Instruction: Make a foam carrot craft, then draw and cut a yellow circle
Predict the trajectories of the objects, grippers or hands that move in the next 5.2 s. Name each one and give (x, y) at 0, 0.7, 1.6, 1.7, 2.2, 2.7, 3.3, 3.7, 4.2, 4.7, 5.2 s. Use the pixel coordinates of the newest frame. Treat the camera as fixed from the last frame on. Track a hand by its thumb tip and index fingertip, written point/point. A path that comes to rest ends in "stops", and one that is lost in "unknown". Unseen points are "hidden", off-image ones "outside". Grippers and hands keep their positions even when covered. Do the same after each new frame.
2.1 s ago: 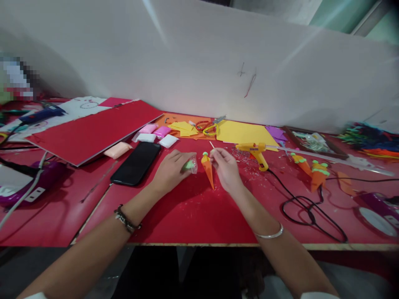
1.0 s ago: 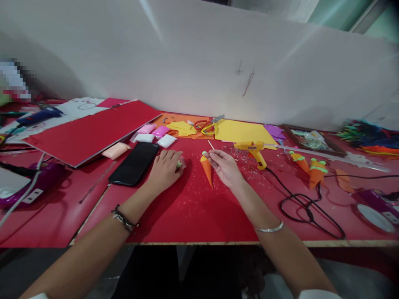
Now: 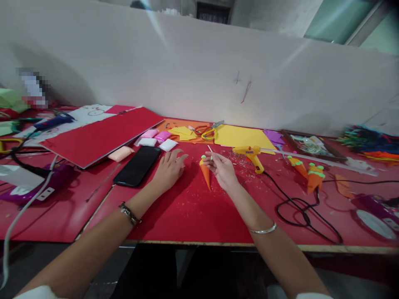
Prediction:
orange foam carrot cone with yellow and green top: (205, 172) (203, 169) (195, 166) (198, 167) (201, 167) (201, 166) (200, 165) (200, 166) (169, 145) (176, 152) (179, 156)
clear bag of green clay: (175, 167) (168, 165) (168, 165) (168, 165) (168, 165) (168, 165) (168, 165) (168, 165) (168, 165) (182, 171) (186, 171)
left hand: (183, 169)/(188, 157) (208, 171)/(202, 156) (198, 158)/(203, 174) (199, 160)/(205, 172) (208, 169)/(209, 163) (208, 168)/(209, 162) (207, 169)/(207, 164) (208, 170)/(207, 163) (179, 151)/(176, 147) (183, 155)/(181, 157) (189, 157)/(185, 161)
right hand: (211, 155)/(207, 155) (219, 151)/(216, 152) (212, 155)/(211, 155) (210, 157)/(210, 154) (205, 161)/(204, 159) (206, 159)/(202, 158) (204, 161)/(204, 157) (203, 162)/(204, 157) (213, 154)/(208, 154) (194, 175)/(193, 174) (195, 172)/(195, 170)

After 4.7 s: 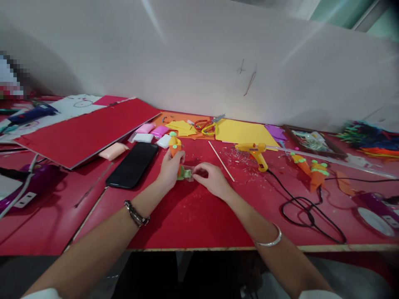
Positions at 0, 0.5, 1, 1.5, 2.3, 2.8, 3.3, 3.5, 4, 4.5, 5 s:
orange foam carrot cone with yellow and green top: (176, 149) (179, 154) (185, 155) (193, 156) (192, 153) (194, 157) (196, 158) (198, 160) (201, 161) stops
clear bag of green clay: (185, 174) (189, 173) (190, 175) (198, 184) stops
left hand: (184, 153)/(181, 155) (190, 155)/(186, 159) (194, 158)/(191, 161) (201, 162)/(197, 161) (201, 157)/(199, 161) (203, 159)/(200, 165) (207, 163)/(203, 164) (209, 164)/(205, 164) (211, 164)/(208, 166) (212, 168)/(208, 165) (211, 170)/(208, 168)
right hand: (196, 174)/(194, 173) (197, 171)/(197, 168) (194, 175)/(190, 172) (206, 162)/(204, 162) (210, 157)/(209, 152) (213, 155)/(210, 154) (215, 153)/(213, 153) (213, 155)/(215, 152) (210, 158)/(207, 156) stops

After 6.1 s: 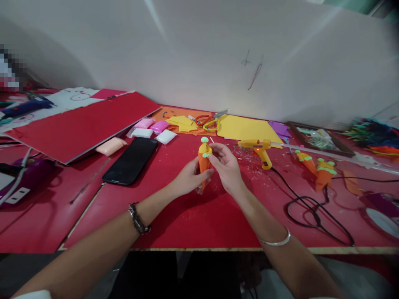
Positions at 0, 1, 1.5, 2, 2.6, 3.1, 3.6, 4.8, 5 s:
orange foam carrot cone with yellow and green top: (204, 160) (178, 147) (187, 149) (191, 150) (191, 150) (191, 149) (191, 150) (198, 154) (200, 155)
clear bag of green clay: (200, 187) (189, 173) (194, 174) stops
left hand: (215, 171)/(212, 169) (191, 148)/(189, 154) (199, 154)/(196, 158) (202, 159)/(201, 159) (202, 158)/(200, 158) (202, 158)/(200, 159) (201, 159)/(200, 159) (209, 159)/(203, 173) (211, 161)/(204, 161)
right hand: (209, 156)/(210, 146) (200, 173)/(195, 167) (197, 174)/(196, 174) (211, 155)/(209, 156) (209, 156)/(210, 156) (210, 158)/(208, 152) (216, 152)/(213, 151) (218, 151)/(215, 147) (218, 150)/(215, 151)

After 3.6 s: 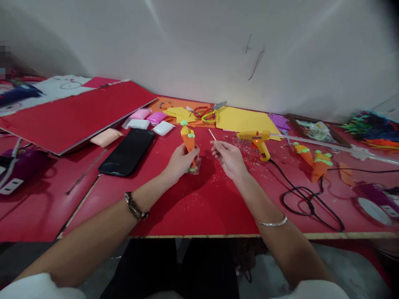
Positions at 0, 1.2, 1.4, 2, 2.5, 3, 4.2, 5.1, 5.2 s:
orange foam carrot cone with yellow and green top: (189, 141) (196, 145) (198, 145) (201, 150) (201, 150) (200, 148) (202, 151) stops
left hand: (199, 150)/(198, 150) (207, 150)/(201, 164) (209, 152)/(202, 152) (211, 155)/(204, 154) (211, 155)/(204, 153) (211, 155)/(204, 148) (212, 158)/(206, 151) (213, 159)/(208, 149) (213, 159)/(208, 148)
right hand: (215, 144)/(211, 143) (216, 142)/(213, 138) (217, 141)/(213, 143) (219, 140)/(215, 144) (217, 141)/(217, 142) (216, 141)/(215, 140) (210, 145)/(205, 141) (208, 145)/(207, 131) (208, 145)/(206, 131)

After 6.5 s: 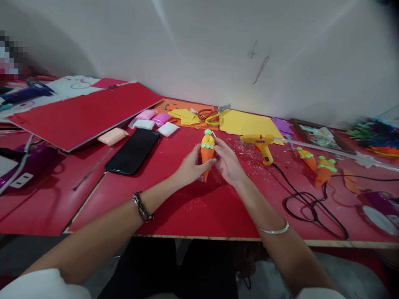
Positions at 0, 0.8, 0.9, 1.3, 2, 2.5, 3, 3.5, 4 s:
orange foam carrot cone with yellow and green top: (207, 152) (185, 140) (185, 140) (185, 140) (186, 141) (188, 141) (189, 141) (193, 143) (192, 142)
clear bag of green clay: hidden (192, 165) (191, 165) (193, 167) (193, 166) (192, 169) (194, 170) (199, 170) (199, 170)
left hand: (216, 160)/(212, 149) (195, 140)/(192, 143) (195, 140)/(192, 143) (195, 141)/(192, 143) (195, 141)/(193, 143) (197, 143)/(196, 143) (199, 144)/(196, 147) (202, 147)/(198, 149) (202, 147)/(200, 146)
right hand: (214, 146)/(209, 137) (203, 164)/(200, 160) (202, 164)/(199, 159) (203, 164)/(203, 164) (201, 164)/(198, 162) (197, 173)/(197, 170) (197, 173)/(198, 170) (205, 165)/(203, 166) (210, 154)/(206, 153)

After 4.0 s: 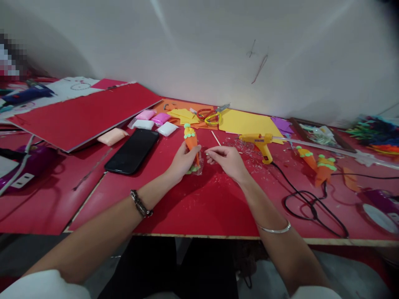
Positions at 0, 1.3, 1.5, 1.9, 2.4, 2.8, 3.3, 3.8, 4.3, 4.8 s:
orange foam carrot cone with yellow and green top: (191, 141) (200, 137) (201, 137) (194, 133) (200, 137) stops
left hand: (201, 147)/(199, 146) (208, 148)/(208, 150) (208, 148)/(208, 150) (203, 143)/(198, 152) (208, 150)/(210, 151) (211, 152)/(211, 155) (211, 154)/(208, 165) stops
right hand: (209, 153)/(205, 152) (210, 150)/(202, 145) (210, 151)/(203, 146) (224, 140)/(220, 137) (220, 142)/(219, 140) (222, 140)/(217, 143) (220, 140)/(216, 147) (220, 141)/(216, 142) (223, 139)/(220, 146) (221, 141)/(218, 139)

